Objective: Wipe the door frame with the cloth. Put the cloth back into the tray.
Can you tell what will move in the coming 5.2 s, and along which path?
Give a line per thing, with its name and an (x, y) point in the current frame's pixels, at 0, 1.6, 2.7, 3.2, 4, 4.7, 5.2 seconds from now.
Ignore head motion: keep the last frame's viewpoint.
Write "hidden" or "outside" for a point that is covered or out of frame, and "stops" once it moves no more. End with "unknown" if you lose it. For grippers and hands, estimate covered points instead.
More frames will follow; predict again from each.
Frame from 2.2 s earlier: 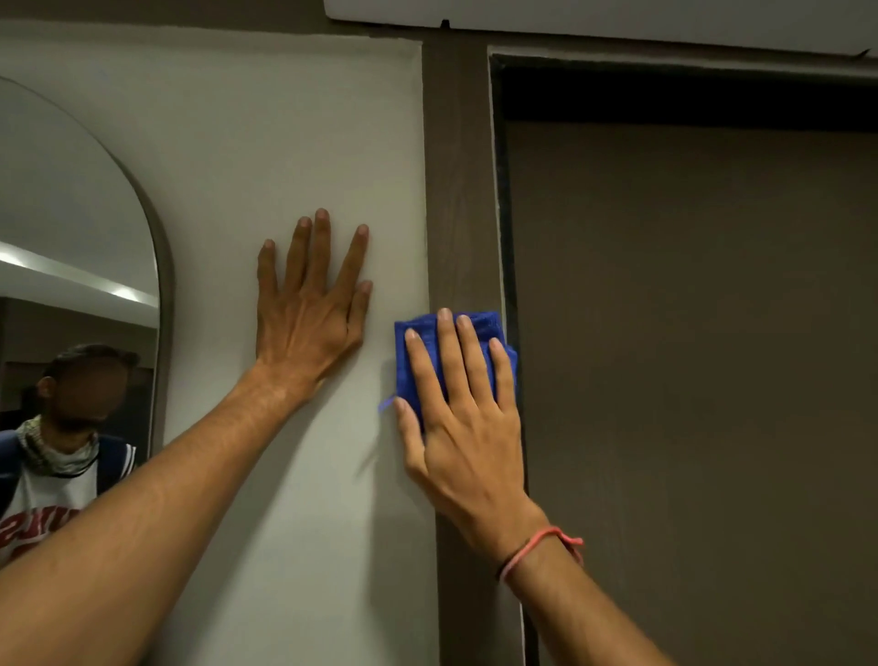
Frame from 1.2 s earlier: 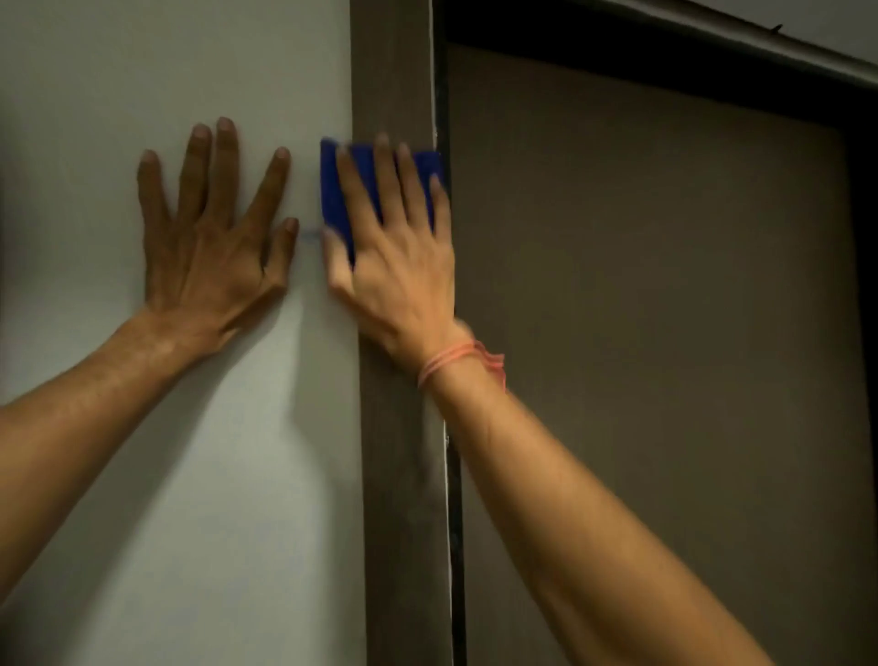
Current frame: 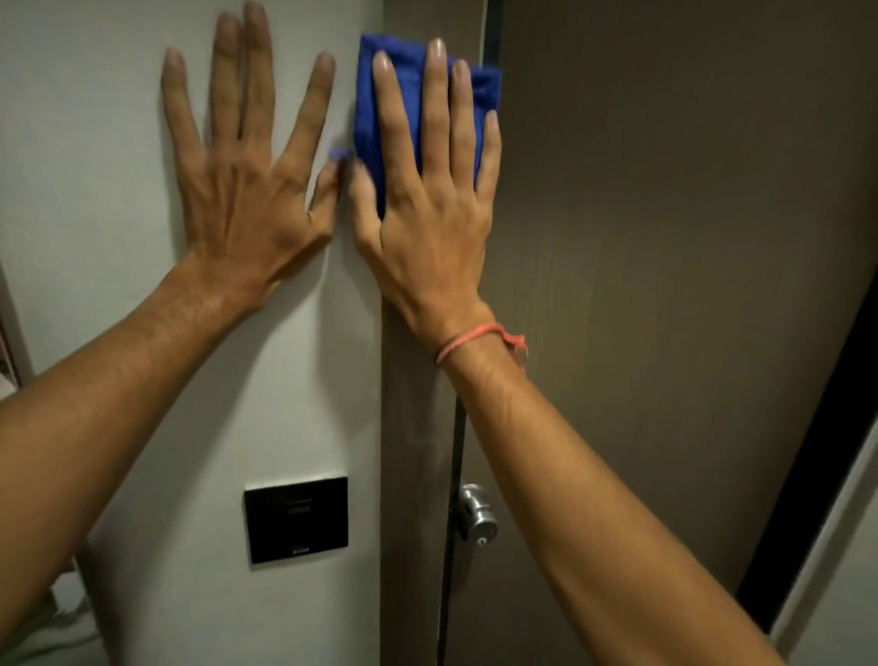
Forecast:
blue folded cloth: (425, 126) hidden (426, 535) (435, 328) (447, 6) (771, 97) outside

